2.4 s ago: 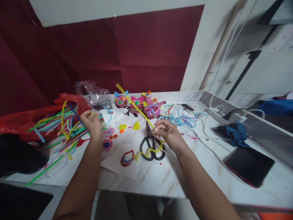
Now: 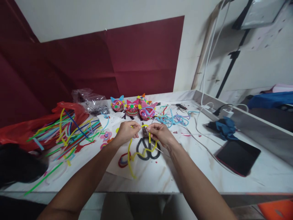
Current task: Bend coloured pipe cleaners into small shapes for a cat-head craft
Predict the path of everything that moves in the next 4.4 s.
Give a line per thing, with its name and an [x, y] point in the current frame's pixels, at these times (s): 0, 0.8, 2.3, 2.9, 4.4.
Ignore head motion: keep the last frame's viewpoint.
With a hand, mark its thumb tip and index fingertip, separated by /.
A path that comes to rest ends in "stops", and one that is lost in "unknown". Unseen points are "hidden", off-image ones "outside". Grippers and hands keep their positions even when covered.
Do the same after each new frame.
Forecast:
long yellow pipe cleaner: [142, 126] [144, 130] [142, 129] [140, 128] [141, 132]
left hand: [141, 128]/[141, 130] [143, 132]/[144, 134] [145, 135]/[143, 136] [144, 133]/[141, 135] [144, 135]/[139, 134]

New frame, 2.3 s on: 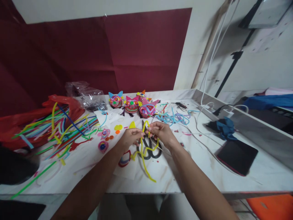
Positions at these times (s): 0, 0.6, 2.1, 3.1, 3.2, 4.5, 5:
long yellow pipe cleaner: [144, 127] [141, 126] [143, 130] [144, 137] [144, 136] [145, 132] [146, 132]
right hand: [146, 129]/[150, 128] [146, 131]/[146, 129] [146, 132]/[148, 132] [142, 135]/[140, 137] [143, 133]/[141, 135] [145, 129]/[149, 128] [146, 131]/[150, 127]

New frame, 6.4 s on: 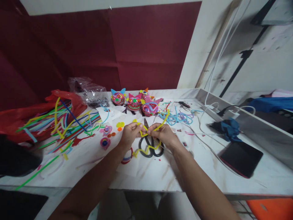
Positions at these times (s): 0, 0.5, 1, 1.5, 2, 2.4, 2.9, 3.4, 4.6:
left hand: [145, 124]/[144, 128] [148, 128]/[146, 129] [149, 129]/[148, 129] [149, 128]/[148, 131] [149, 129]/[149, 129] [148, 128]/[147, 130] [147, 128]/[146, 131] [148, 129]/[146, 131] [152, 134]/[149, 137]
right hand: [146, 133]/[149, 131] [146, 132]/[150, 128] [145, 128]/[149, 127] [145, 127]/[148, 128] [146, 127]/[148, 126] [145, 127]/[148, 126] [144, 127]/[147, 127] [159, 117]/[157, 119] [155, 124]/[156, 125]

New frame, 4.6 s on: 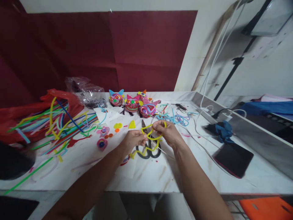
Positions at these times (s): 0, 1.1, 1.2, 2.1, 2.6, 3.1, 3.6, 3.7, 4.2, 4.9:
long yellow pipe cleaner: [149, 134] [149, 135] [148, 136] [148, 135] [147, 132] [145, 127] stops
left hand: [150, 135]/[147, 138] [149, 137]/[146, 140] [148, 138]/[146, 140] [147, 137]/[145, 140] [146, 133]/[144, 137] [145, 130]/[142, 133] [144, 130]/[142, 132] [144, 130]/[142, 132] [143, 130]/[141, 130] [144, 131]/[140, 131]
right hand: [153, 125]/[154, 126] [151, 128]/[150, 127] [150, 129]/[147, 130] [151, 129]/[148, 129] [151, 127]/[148, 127] [144, 133]/[144, 137] [145, 133]/[144, 136] [145, 133]/[144, 136] [142, 133]/[143, 132] [143, 131]/[143, 132]

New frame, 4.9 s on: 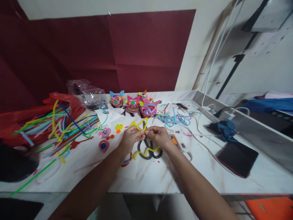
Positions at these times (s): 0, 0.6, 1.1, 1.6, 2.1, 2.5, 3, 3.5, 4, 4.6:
left hand: [145, 131]/[141, 132] [148, 132]/[145, 136] [147, 133]/[145, 136] [147, 135]/[145, 137] [149, 135]/[143, 134] [147, 134]/[146, 133] [150, 135]/[144, 134] [149, 133]/[141, 126] [149, 133]/[142, 130] [148, 133]/[144, 133]
right hand: [144, 132]/[144, 133] [144, 132]/[147, 135] [144, 132]/[148, 135] [145, 133]/[149, 137] [146, 133]/[151, 136] [146, 133]/[151, 136] [145, 135]/[150, 138] [146, 133]/[149, 137] [145, 133]/[148, 137] [147, 136]/[147, 136]

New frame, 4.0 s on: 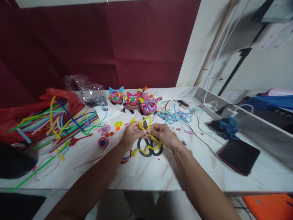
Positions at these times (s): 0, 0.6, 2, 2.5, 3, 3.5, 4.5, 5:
left hand: [149, 130]/[142, 127] [149, 130]/[144, 130] [146, 127]/[143, 128] [144, 125]/[143, 128] [148, 128]/[145, 133] [146, 127]/[143, 132] [144, 131]/[144, 133] [146, 131]/[146, 134]
right hand: [145, 130]/[148, 134] [147, 133]/[147, 134] [147, 133]/[149, 135] [143, 134]/[146, 135] [145, 130]/[149, 134] [146, 131]/[142, 131] [146, 128]/[146, 129] [148, 126]/[147, 124]

